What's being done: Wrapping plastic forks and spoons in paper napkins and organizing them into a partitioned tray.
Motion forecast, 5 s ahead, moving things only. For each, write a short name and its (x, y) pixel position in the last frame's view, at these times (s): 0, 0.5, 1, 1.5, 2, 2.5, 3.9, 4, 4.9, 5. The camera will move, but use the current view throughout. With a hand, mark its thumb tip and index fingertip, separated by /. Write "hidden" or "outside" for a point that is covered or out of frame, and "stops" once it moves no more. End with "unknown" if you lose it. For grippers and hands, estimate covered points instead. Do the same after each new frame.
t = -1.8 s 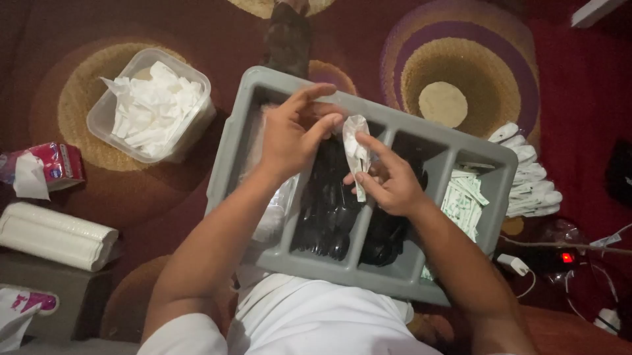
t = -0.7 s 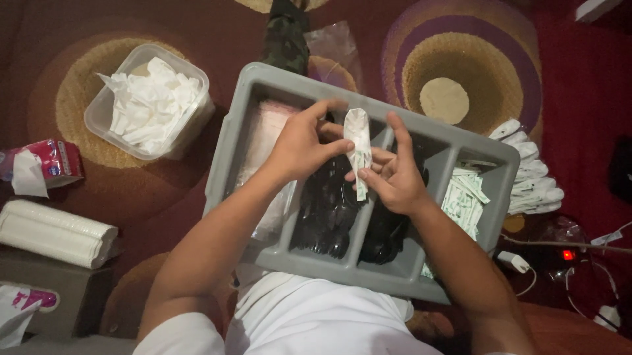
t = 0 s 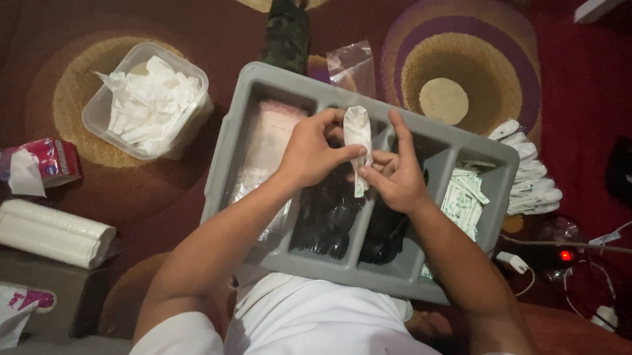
napkin-wrapped cutlery in clear sleeve: (358, 146) (345, 121) (338, 112) (339, 111) (344, 114) (346, 117) (346, 102) (348, 100) (339, 105) (336, 101)
left hand: (365, 151)/(356, 122) (355, 126)/(340, 99) (350, 118)/(329, 92) (348, 114)/(329, 95) (352, 120)/(333, 96) (354, 120)/(334, 99) (364, 133)/(346, 117) (369, 141)/(352, 123) (366, 130)/(354, 125) (363, 127)/(351, 123)
right hand: (362, 170)/(397, 114) (362, 170)/(390, 119) (361, 163)/(363, 149) (360, 164)/(372, 145) (361, 159)/(373, 145) (365, 157)/(378, 143) (373, 150)/(373, 148) (375, 148)/(374, 148) (372, 150)/(371, 151) (371, 153)/(372, 149)

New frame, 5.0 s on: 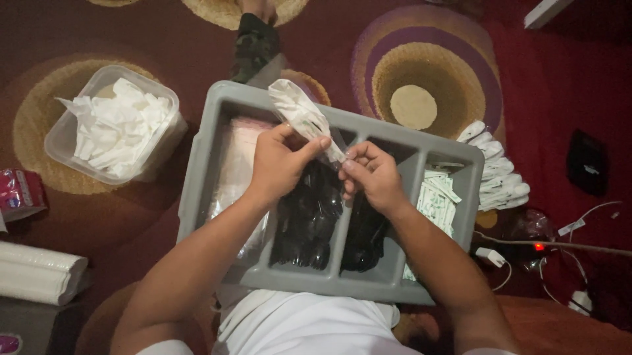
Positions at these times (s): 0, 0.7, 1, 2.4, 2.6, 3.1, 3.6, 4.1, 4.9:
napkin-wrapped cutlery in clear sleeve: (305, 116) (303, 112) (294, 107) (395, 132) (526, 131) (519, 178) (498, 165) hidden hidden
gray partitioned tray: (332, 195) (332, 195) (332, 195) (332, 195) (348, 199) (342, 191) (334, 195) (359, 190) (298, 211)
left hand: (333, 139)/(321, 136) (338, 144)/(324, 144) (332, 137)/(320, 137) (343, 189)/(348, 170) (332, 162)/(330, 159) (325, 168)/(326, 159) (332, 168)/(332, 161) (345, 156)/(347, 151) (287, 174)/(292, 170)
right hand: (344, 164)/(344, 160) (345, 164)/(343, 163) (350, 166)/(360, 142) (401, 132)/(396, 115) (525, 126)/(539, 108) (515, 175)/(526, 169) (528, 142)/(544, 137) (360, 135)/(367, 115) (299, 187)/(303, 162)

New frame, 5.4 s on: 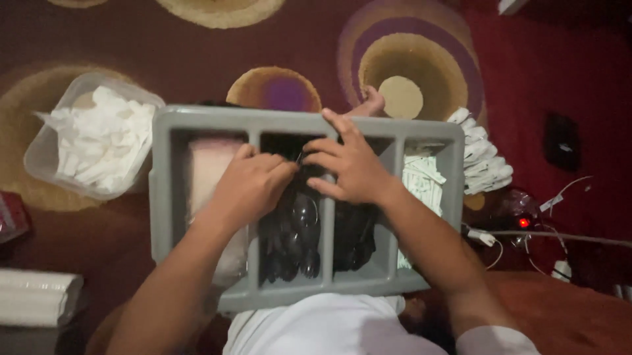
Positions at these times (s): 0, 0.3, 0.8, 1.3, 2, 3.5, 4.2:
white paper napkin: hidden hidden hidden hidden hidden (48, 69) (317, 166)
left hand: (291, 173)/(291, 173) (293, 180)/(291, 169) (280, 178)/(291, 173) (278, 168)/(286, 165) (222, 161)/(215, 154) (61, 87)/(51, 84) (313, 155)/(312, 150)
right hand: (304, 182)/(306, 162) (302, 180)/(304, 162) (302, 179)/(305, 161) (303, 179)/(304, 157) (307, 177)/(305, 160) (305, 171)/(302, 159) (331, 163)/(335, 130)

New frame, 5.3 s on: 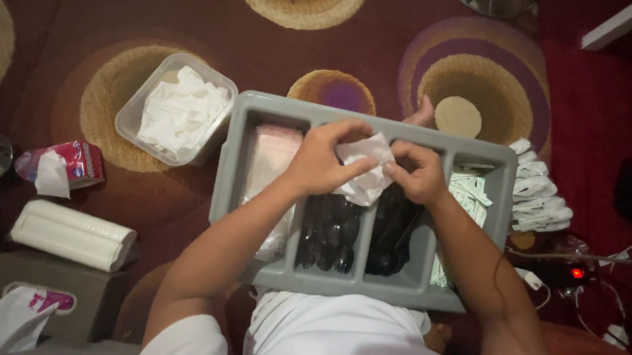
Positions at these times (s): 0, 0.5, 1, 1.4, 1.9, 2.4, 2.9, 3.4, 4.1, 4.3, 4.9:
white paper napkin: (365, 170) (368, 173) (362, 159) (367, 140) (369, 136) (361, 140) (368, 157) (370, 163) (371, 165) (369, 158) (368, 155)
left hand: (373, 164)/(371, 131) (379, 165)/(375, 146) (349, 119)/(348, 126) (322, 101)/(324, 112) (312, 97)/(312, 107) (316, 103)/(322, 110) (333, 131)/(338, 136) (339, 135)/(343, 141) (347, 133)/(348, 136) (337, 127)/(341, 132) (337, 127)/(340, 131)
right hand: (383, 163)/(384, 159) (378, 177)/(386, 155) (377, 171)/(380, 166) (410, 159)/(416, 155) (425, 136)/(433, 136) (436, 159)/(443, 155) (352, 254)/(363, 168) (356, 233)/(381, 163) (351, 232)/(379, 164) (355, 227)/(384, 159) (366, 212)/(390, 149)

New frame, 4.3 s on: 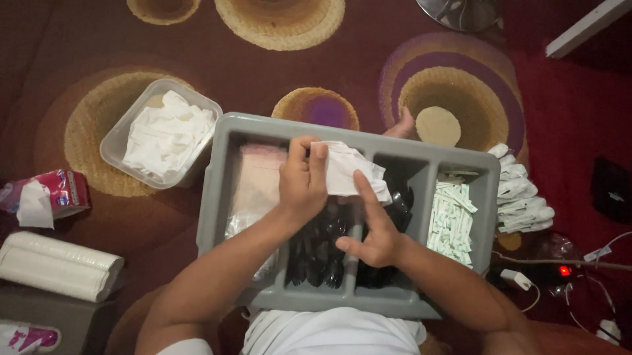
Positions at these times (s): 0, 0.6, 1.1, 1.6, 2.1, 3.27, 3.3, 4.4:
white paper napkin: (351, 172) (350, 169) (373, 160) (372, 180) (371, 178) (388, 167) (389, 165) (373, 168)
left hand: (317, 144)/(322, 148) (317, 144)/(321, 148) (347, 162)/(337, 143) (363, 194)/(360, 187) (362, 191)/(358, 187) (354, 214)/(351, 210) (354, 216)/(352, 212) (370, 180)/(366, 167)
right hand: (342, 240)/(365, 172) (351, 224)/(370, 162) (397, 191)/(398, 155) (365, 193)/(369, 168) (386, 182)/(382, 153) (419, 158)/(425, 126) (420, 159)/(429, 128) (371, 193)/(399, 139)

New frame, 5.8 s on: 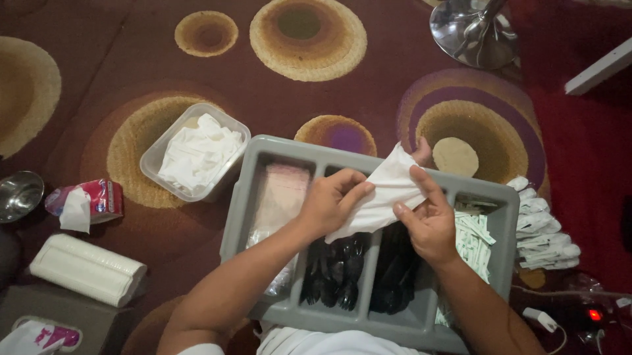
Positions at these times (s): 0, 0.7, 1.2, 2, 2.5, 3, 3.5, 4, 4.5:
white paper napkin: (382, 195) (413, 181) (411, 185) (405, 187) (411, 185) (402, 189) stops
black plastic spork: hidden hidden hidden hidden (367, 217) (386, 207) (390, 219) (394, 217) (391, 212)
left hand: (369, 185)/(367, 187) (358, 231)/(355, 211) (347, 232)/(348, 219) (351, 230)/(360, 229) (373, 223)/(377, 213) (384, 211)/(384, 201) (387, 208)/(369, 181) (387, 223)/(382, 218) (383, 228)/(377, 209)
right hand: (394, 208)/(415, 171) (443, 186)/(452, 158) (437, 186)/(445, 160) (430, 187)/(437, 158) (435, 189)/(444, 160) (409, 203)/(428, 158) (399, 207)/(424, 162) (400, 204)/(423, 153) (401, 196)/(428, 150)

